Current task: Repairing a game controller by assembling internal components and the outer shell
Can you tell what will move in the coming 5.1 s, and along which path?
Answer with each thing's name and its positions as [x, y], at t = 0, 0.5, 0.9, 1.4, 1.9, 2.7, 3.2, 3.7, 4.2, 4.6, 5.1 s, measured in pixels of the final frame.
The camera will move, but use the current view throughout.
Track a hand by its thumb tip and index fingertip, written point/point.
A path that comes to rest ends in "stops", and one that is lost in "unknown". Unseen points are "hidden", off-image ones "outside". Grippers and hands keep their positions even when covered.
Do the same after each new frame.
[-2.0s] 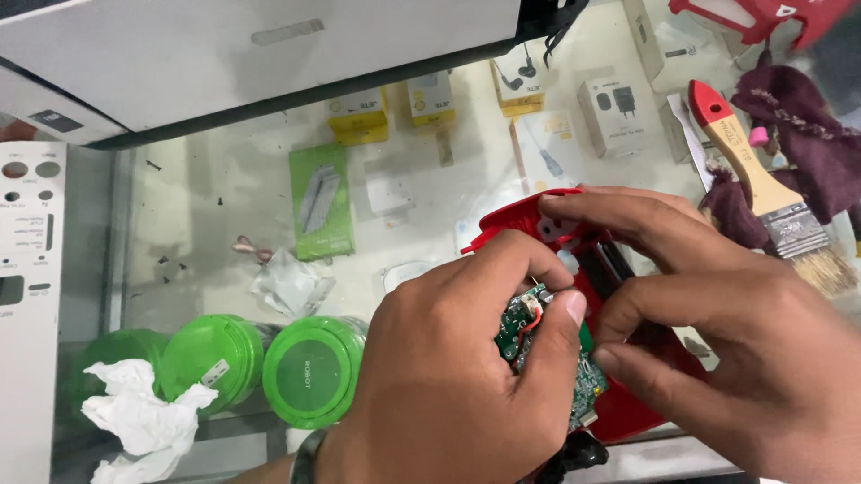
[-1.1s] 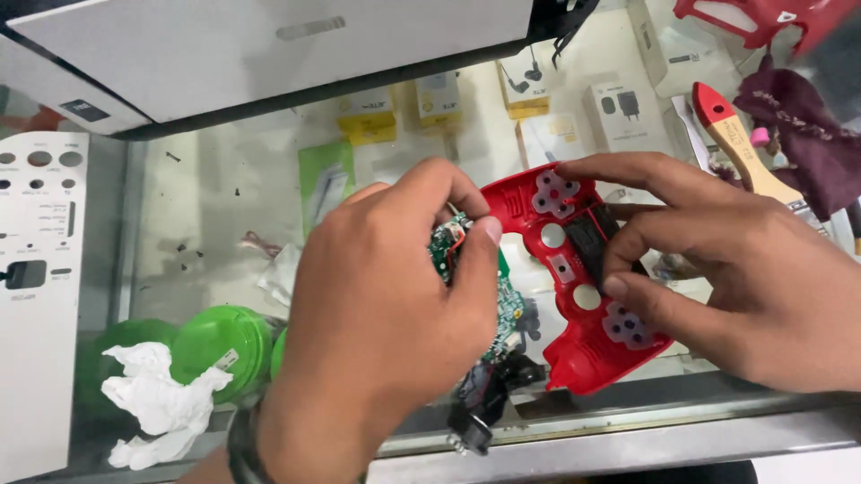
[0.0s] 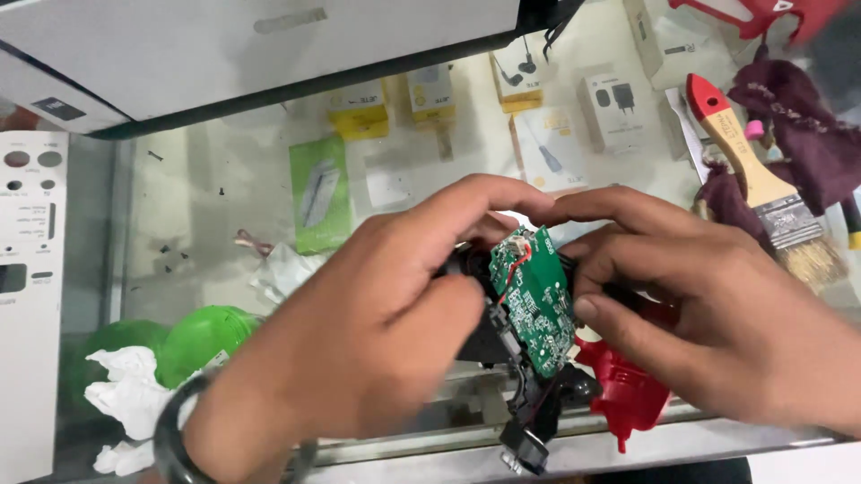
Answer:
red controller front shell: [605, 336] [604, 299] [606, 218] [620, 183] [624, 183] [629, 193] [600, 258] [602, 293] [559, 272] [587, 187] [584, 186]
green circuit board: [533, 296] [556, 312] [577, 340] [525, 372] [441, 330] [454, 297] [493, 316] [537, 309] [489, 348] [521, 278] [481, 258]
black inner frame with rumble motors: [518, 370] [549, 375] [556, 375] [572, 378] [466, 366] [477, 347] [503, 388] [543, 379] [506, 356] [534, 310] [471, 415]
gray controller battery: [482, 343] [507, 359] [476, 368] [473, 435] [361, 372] [373, 360] [413, 378] [464, 393] [434, 424] [418, 416] [394, 404]
left hand: [457, 279]/[565, 226] [492, 299]/[532, 237] [548, 308]/[560, 240] [478, 357]/[478, 339] [378, 283]/[384, 267] [429, 208]/[410, 238] [513, 261]/[480, 292] [532, 263]/[511, 289] [454, 361]/[470, 351] [493, 251]/[492, 243] [450, 250]/[438, 239]
right hand: [586, 303]/[590, 326] [594, 228]/[607, 251] [642, 138]/[644, 161] [670, 109]/[673, 130] [667, 116]/[669, 139] [664, 142]/[676, 158] [624, 220]/[639, 227] [601, 284]/[588, 291] [578, 248]/[580, 249] [622, 158]/[624, 157] [621, 155]/[624, 153]

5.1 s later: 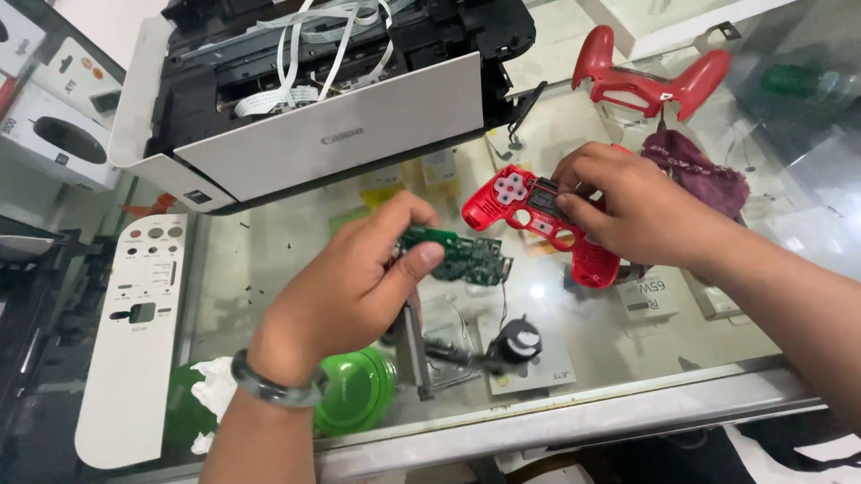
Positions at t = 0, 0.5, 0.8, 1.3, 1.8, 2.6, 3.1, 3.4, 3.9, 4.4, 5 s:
red controller front shell: [543, 222] [539, 232] [534, 254] [544, 302] [537, 306] [539, 311] [544, 312] [545, 314] [542, 318] [542, 320] [538, 305]
green circuit board: [457, 255] [472, 272] [498, 273] [512, 310] [520, 317] [519, 321] [522, 324] [523, 328] [526, 334] [527, 334] [521, 322]
black inner frame with rumble motors: [457, 354] [460, 368] [477, 373] [480, 411] [497, 421] [502, 419] [470, 418] hidden hidden hidden hidden
gray controller battery: [409, 347] [441, 325] [464, 327] [475, 372] [495, 389] [497, 391] [505, 394] [508, 401] [517, 408] [516, 410] [511, 395]
left hand: [437, 249]/[433, 248] [463, 263]/[448, 253] [481, 250]/[478, 250] [507, 286]/[503, 283] [513, 296]/[508, 291] [517, 296]/[515, 294] [514, 296]/[510, 301] [517, 300]/[494, 320] [517, 309]/[502, 317] [520, 311]/[504, 317] [522, 302]/[503, 312]
right hand: [564, 198]/[568, 197] [561, 214]/[566, 217] [558, 243]/[556, 248] [541, 296]/[552, 317] [543, 304]/[554, 325] [553, 307]/[565, 329] [554, 309]/[558, 327] [555, 313]/[559, 332] [545, 318]/[555, 338] [550, 316]/[563, 345] [546, 309]/[556, 332]

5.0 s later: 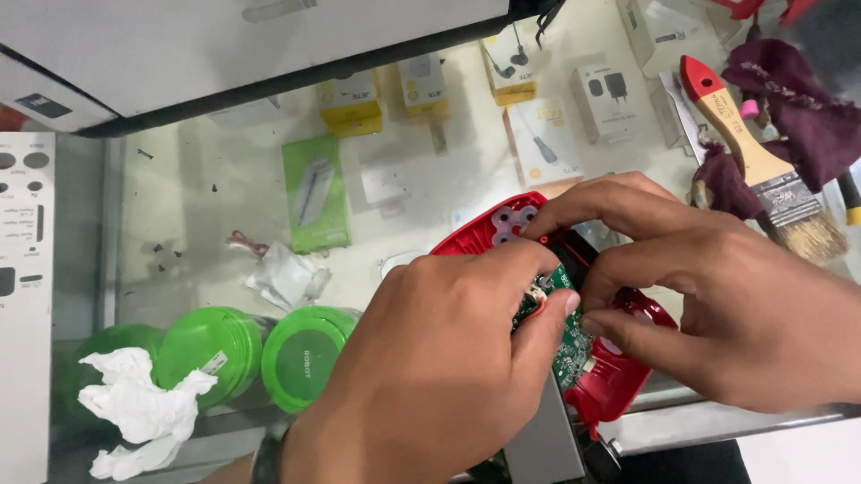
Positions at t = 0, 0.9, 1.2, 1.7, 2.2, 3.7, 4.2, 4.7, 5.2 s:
red controller front shell: [581, 302] [576, 299] [576, 299] [575, 287] [576, 275] [546, 203] [541, 172] [536, 161] [524, 164]
green circuit board: [558, 329] [557, 332] [557, 331] [540, 309] [543, 287] [518, 233] [523, 211] [519, 204] [513, 198]
black inner frame with rumble motors: hidden hidden hidden [514, 466] [523, 456] [536, 437] [558, 418] [583, 396] [583, 396]
gray controller battery: [545, 441] [534, 434] [534, 432] [505, 402] [507, 380] [507, 344] [542, 332] [566, 318] [566, 318]
left hand: [563, 302]/[531, 311] [556, 306]/[553, 298] [561, 313]/[556, 295] [538, 276]/[528, 271] [537, 249]/[525, 261] [504, 202]/[489, 183] [501, 174]/[490, 148] [433, 197]/[462, 121] [456, 350]/[442, 242]
right hand: [595, 311]/[607, 343] [612, 328]/[602, 344] [610, 324]/[606, 339] [614, 216]/[597, 178] [584, 271]/[557, 218] [614, 200]/[589, 154] [625, 178]/[608, 133] [630, 160]/[616, 115] [623, 170]/[610, 125]

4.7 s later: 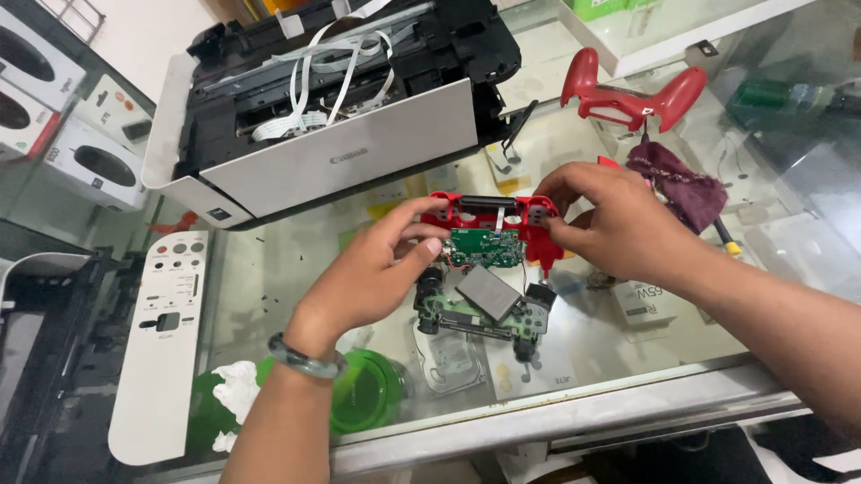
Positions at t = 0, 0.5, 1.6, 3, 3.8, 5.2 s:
red controller front shell: [491, 222] [489, 226] [495, 232] [503, 229] [500, 234] [490, 276]
black inner frame with rumble motors: [482, 320] [482, 320] [482, 320] [482, 320] [482, 320] [499, 315]
gray controller battery: [488, 292] [488, 292] [488, 292] [501, 241] [507, 230] [510, 247]
left hand: [429, 242]/[446, 204] [450, 335]/[439, 270] [443, 282]/[463, 223] [465, 263]/[483, 226] [466, 224]/[479, 210] [472, 336]/[432, 273]
right hand: [552, 219]/[539, 194] [550, 225]/[538, 200] [553, 221]/[532, 185] [528, 235]/[513, 242] [530, 243]/[511, 209] [516, 280]/[512, 246]

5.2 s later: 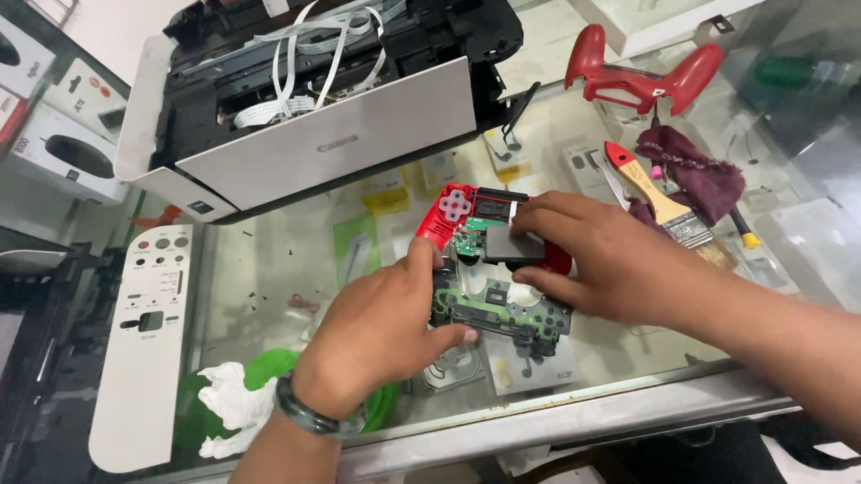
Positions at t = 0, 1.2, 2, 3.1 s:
green circuit board: [484, 242] [489, 275] [488, 275] [489, 257]
black inner frame with rumble motors: [500, 317] [495, 247] [482, 218] [466, 186]
gray controller battery: [513, 243] hidden hidden [485, 223]
left hand: [471, 336]/[428, 269] [465, 230]/[436, 250] [439, 206]/[426, 262] [417, 184]/[394, 237]
right hand: [519, 276]/[514, 240] [579, 255]/[512, 247] [556, 220]/[540, 224] [532, 226]/[585, 234]

